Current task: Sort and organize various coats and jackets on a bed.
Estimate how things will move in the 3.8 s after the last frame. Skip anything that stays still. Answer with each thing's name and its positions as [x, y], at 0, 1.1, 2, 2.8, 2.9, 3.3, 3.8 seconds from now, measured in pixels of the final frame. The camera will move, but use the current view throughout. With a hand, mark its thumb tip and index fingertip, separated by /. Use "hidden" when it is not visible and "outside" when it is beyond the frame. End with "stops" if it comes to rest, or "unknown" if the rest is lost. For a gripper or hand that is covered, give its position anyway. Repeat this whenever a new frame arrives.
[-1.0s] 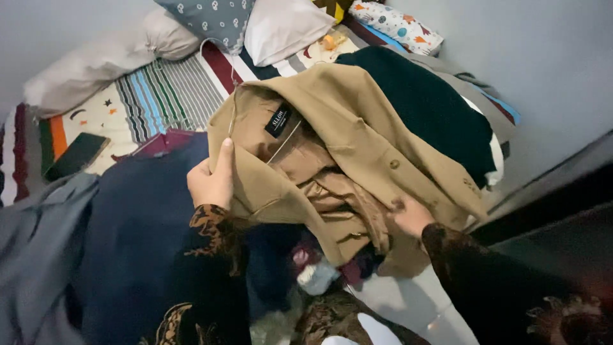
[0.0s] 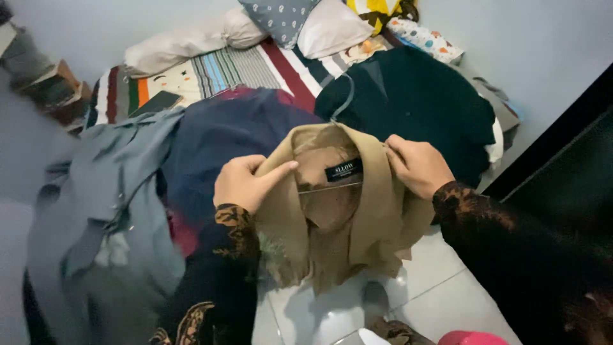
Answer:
tan blazer on a wire hanger: [337, 211] [250, 178] [153, 249] [48, 239] [50, 237] [34, 216] [60, 219]
left hand: [294, 163]/[269, 178] [229, 245]/[236, 241] [113, 296]/[83, 303] [72, 267]/outside [85, 265]/outside [142, 217]/[48, 232] [105, 234]/[79, 257]
right hand: [386, 153]/[389, 152] [299, 29]/[304, 51] [128, 115]/[155, 132] outside/[24, 131] outside/[20, 132] outside [6, 133]/[7, 145]

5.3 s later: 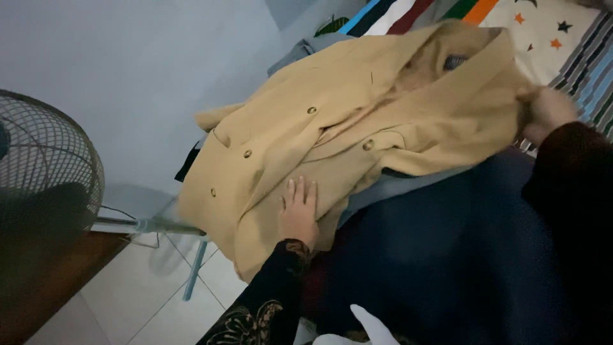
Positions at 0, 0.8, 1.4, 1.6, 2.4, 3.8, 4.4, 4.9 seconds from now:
tan blazer on a wire hanger: [330, 139] [305, 183] [305, 183] [305, 183] [305, 183] hidden hidden hidden
left hand: [307, 216]/[310, 181] [303, 298]/[293, 255] outside outside outside outside outside outside
right hand: [522, 129]/[516, 110] [336, 310]/[341, 270] outside outside outside outside outside outside

